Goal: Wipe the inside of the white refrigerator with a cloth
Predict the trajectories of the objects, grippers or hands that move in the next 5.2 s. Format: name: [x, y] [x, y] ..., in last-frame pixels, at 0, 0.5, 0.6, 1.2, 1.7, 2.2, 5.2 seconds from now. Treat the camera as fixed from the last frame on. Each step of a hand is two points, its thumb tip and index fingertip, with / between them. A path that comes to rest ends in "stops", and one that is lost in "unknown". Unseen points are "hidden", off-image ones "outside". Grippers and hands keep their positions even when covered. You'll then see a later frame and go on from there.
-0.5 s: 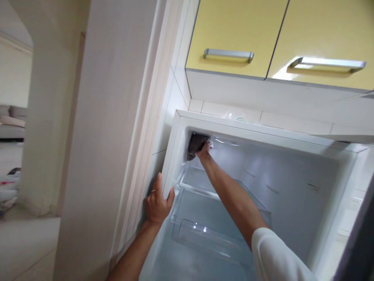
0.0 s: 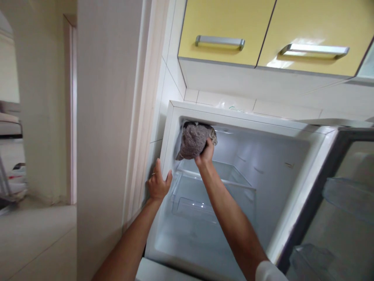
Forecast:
gray-brown patterned cloth: [195, 140] [210, 202] [211, 215] [214, 254] outside outside outside
left hand: [169, 171]/[157, 160] [170, 173]/[158, 160] [168, 177]/[158, 163] outside/[185, 254] outside outside outside
right hand: [205, 137]/[200, 134] [222, 196]/[216, 189] [220, 208]/[216, 202] [228, 251]/[219, 231] outside/[232, 254] outside unknown

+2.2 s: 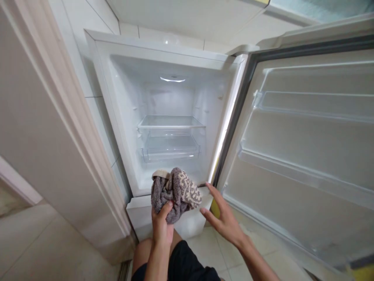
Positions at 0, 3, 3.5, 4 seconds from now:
gray-brown patterned cloth: [174, 194] [247, 213] [252, 199] [359, 229]
left hand: [172, 198]/[163, 187] [246, 211]/[256, 217] [248, 199]/[251, 186] [334, 229]/[343, 206]

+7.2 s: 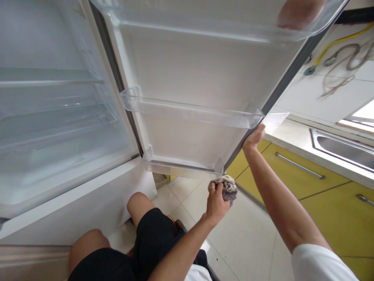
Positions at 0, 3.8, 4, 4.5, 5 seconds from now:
gray-brown patterned cloth: [225, 188] [132, 180] [121, 178] [170, 177] [200, 158]
white refrigerator door with clear shelves: [202, 82] [204, 73] stops
right hand: [262, 124]/[255, 127] [145, 192]/[159, 160] [148, 197]/[153, 178] [157, 218]/[169, 173] [202, 159]/[206, 159]

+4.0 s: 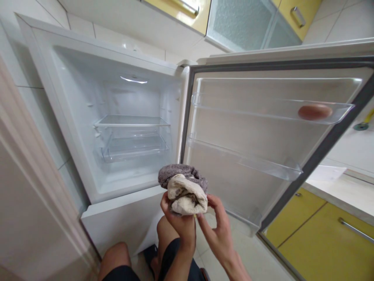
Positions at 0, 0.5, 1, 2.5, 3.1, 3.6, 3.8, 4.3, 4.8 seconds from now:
gray-brown patterned cloth: [183, 190] [219, 198] [241, 190] [166, 142] [258, 176] [316, 188] [296, 175] [255, 147] [199, 134]
white refrigerator door with clear shelves: [257, 143] [257, 143] [257, 143] [248, 138] [240, 140] [239, 141] [240, 140] [245, 142] [245, 144]
left hand: [189, 198]/[169, 193] [216, 222]/[209, 207] [220, 218]/[230, 206] [212, 199]/[217, 201] [214, 202]/[216, 205] stops
right hand: [202, 209]/[207, 194] [211, 227]/[213, 196] [243, 191]/[246, 193] [177, 150]/[170, 135] [261, 184]/[258, 171] [312, 194]/[315, 191] unknown

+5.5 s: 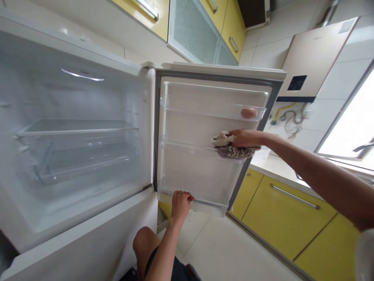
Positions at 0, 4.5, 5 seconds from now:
white refrigerator door with clear shelves: [207, 138] [209, 149] [209, 144]
right hand: [232, 144]/[227, 141] [271, 127]/[259, 131] [269, 128]/[257, 130]

